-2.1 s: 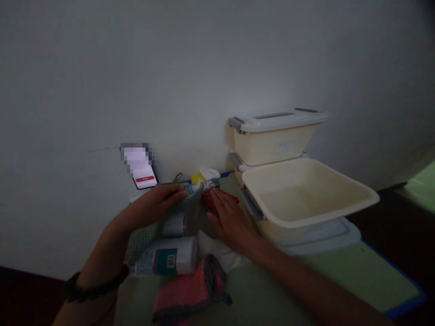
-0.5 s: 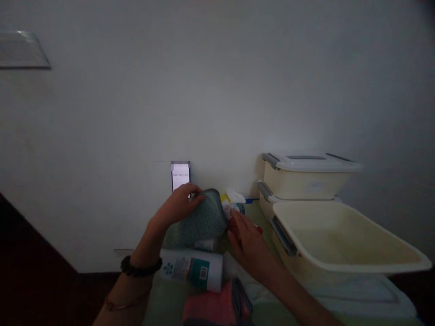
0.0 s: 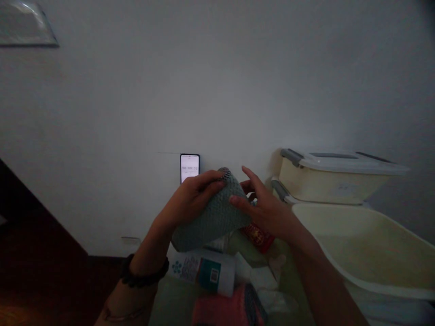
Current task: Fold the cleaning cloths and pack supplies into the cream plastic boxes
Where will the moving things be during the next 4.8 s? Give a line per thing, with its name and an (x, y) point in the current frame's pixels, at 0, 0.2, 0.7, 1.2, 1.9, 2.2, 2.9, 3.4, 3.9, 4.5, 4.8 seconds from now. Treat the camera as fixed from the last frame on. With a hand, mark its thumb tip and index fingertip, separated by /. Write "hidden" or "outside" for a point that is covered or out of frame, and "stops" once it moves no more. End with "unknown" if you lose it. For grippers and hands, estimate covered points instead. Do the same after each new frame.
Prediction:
green cleaning cloth: (212, 216) (217, 216) (227, 202) (216, 222) (229, 212) (229, 212) (229, 212) (229, 212) (229, 212) (217, 207) (211, 205)
pink cleaning cloth: (228, 309) (228, 309) (228, 309) (228, 309) (228, 309) (234, 319) (226, 189) (218, 203) (234, 226) (235, 242) (234, 247)
large white bottle with teal label: (202, 272) (202, 272) (202, 272) (202, 272) (202, 272) (202, 272) (202, 272) (202, 272) (202, 272) (202, 272) (191, 293)
left hand: (222, 184)/(229, 181) (223, 185)/(226, 176) (214, 183)/(214, 181) (203, 205)/(211, 208) (212, 221)/(216, 214) (214, 214)/(217, 210) (208, 175)/(200, 186) (217, 184)/(213, 196) (213, 182)/(205, 191) (217, 225)/(212, 225) (215, 212)/(212, 207)
right hand: (232, 197)/(241, 170) (237, 193)/(240, 198) (255, 184)/(254, 177) (237, 232)/(237, 227) (251, 296)/(246, 280) (253, 297)/(245, 289) (239, 177)/(239, 185) (221, 199)/(225, 215) (230, 199)/(236, 196) (237, 234)/(233, 224) (243, 234)/(237, 226)

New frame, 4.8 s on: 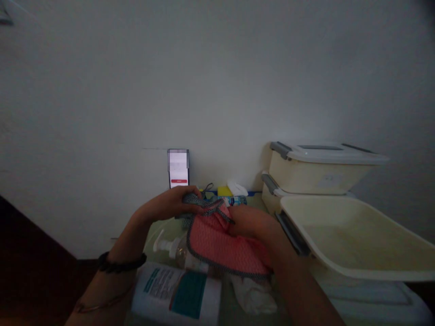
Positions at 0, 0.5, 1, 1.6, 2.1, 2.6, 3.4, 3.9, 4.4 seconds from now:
green cleaning cloth: (198, 201) (201, 207) (196, 222) (204, 226) (210, 217) (205, 223) (211, 220) stops
green cleaning cloth: (198, 196) (202, 197) (207, 198) (191, 176) (160, 196) (173, 205) (164, 230) (161, 235) (161, 215)
pink cleaning cloth: (224, 242) (238, 247) stops
left hand: (203, 209)/(200, 203) (195, 209)/(196, 196) (196, 210)/(198, 205) (187, 172)/(183, 164) (171, 185)/(167, 184) (176, 185)/(178, 184) (185, 204)/(182, 206) (182, 226)/(178, 218) (174, 181)/(175, 186)
right hand: (232, 229)/(227, 221) (213, 211)/(213, 193) (217, 215)/(218, 210) (229, 197)/(221, 185) (233, 200)/(224, 194) (221, 220)/(217, 216) (218, 202)/(223, 202) (230, 204)/(230, 204) (230, 205)/(233, 198)

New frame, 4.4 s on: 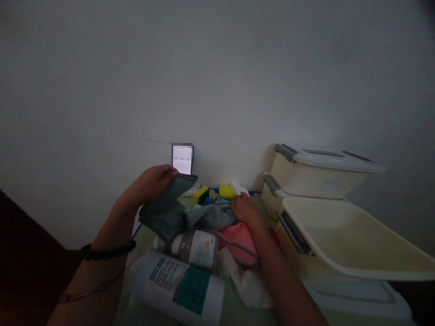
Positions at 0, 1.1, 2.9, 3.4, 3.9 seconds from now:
green cleaning cloth: (165, 208) (199, 204) (188, 195) (182, 175) (188, 201)
left hand: (179, 175)/(180, 180) (214, 185)/(224, 181) (181, 184)/(181, 182) (181, 167)/(172, 170) (191, 202)/(187, 191)
right hand: (231, 203)/(234, 197) (212, 189)/(213, 196) (217, 216)/(217, 209) unknown

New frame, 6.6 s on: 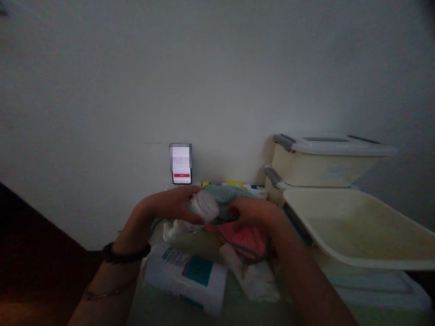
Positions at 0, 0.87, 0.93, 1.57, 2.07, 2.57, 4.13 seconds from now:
green cleaning cloth: (226, 197) (217, 213) (217, 213) (217, 213) (217, 213) (225, 199) hidden
small clear pump bottle: (197, 210) (200, 185) (202, 193) (210, 219) (202, 221) (204, 222) (195, 217)
left hand: (203, 224)/(209, 202) (189, 196)/(194, 172) (188, 211)/(198, 185) (188, 224)/(199, 208) (188, 220)/(195, 211) (187, 218)/(190, 211) (201, 206)/(201, 197)
right hand: (233, 230)/(232, 224) (223, 196)/(223, 189) (224, 195)/(224, 184) (209, 208)/(208, 204) (199, 211)/(203, 208) (228, 228)/(221, 212) unknown

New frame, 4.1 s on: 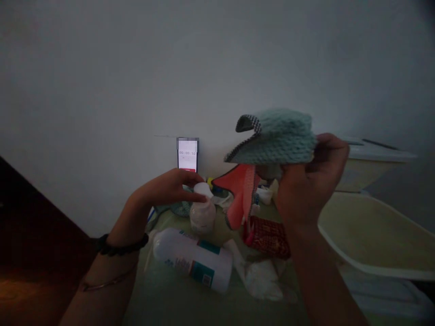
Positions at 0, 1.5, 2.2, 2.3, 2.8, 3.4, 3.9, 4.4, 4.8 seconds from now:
green cleaning cloth: hidden (214, 185) (264, 204) (264, 204) (264, 204) (264, 204) hidden hidden hidden
pink cleaning cloth: hidden (237, 193) (225, 173) (226, 176) (214, 171) (195, 184) (239, 200) (251, 217) (254, 213)
left hand: (208, 201)/(208, 192) (227, 192)/(225, 185) (193, 157)/(183, 149) (189, 158)/(180, 149) (173, 145)/(177, 145) (190, 148)/(186, 147) (223, 178)/(212, 163) (229, 174)/(219, 165) (230, 173)/(232, 178)

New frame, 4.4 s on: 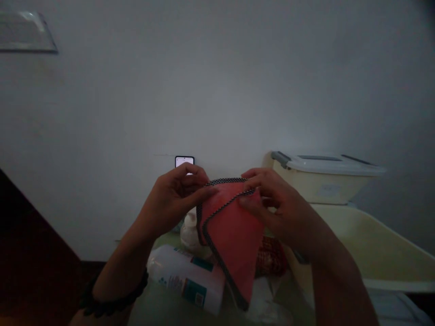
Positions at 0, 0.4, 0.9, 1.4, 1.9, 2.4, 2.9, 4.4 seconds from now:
pink cleaning cloth: (231, 231) (231, 228) (223, 232) (230, 226) (229, 235) (235, 227) (232, 223) (246, 195)
left hand: (216, 193)/(207, 185) (216, 193)/(219, 197) (210, 199)/(209, 194) (216, 202)/(213, 197) (223, 211)/(227, 206) (222, 207)/(222, 198) (225, 209)/(227, 206) (196, 187)/(195, 185)
right hand: (244, 200)/(242, 196) (248, 183)/(245, 191) (245, 199)/(245, 204) (260, 192)/(258, 188) (237, 208)/(234, 208) (244, 196)/(240, 193) (249, 205)/(247, 179) (292, 176)/(299, 171)

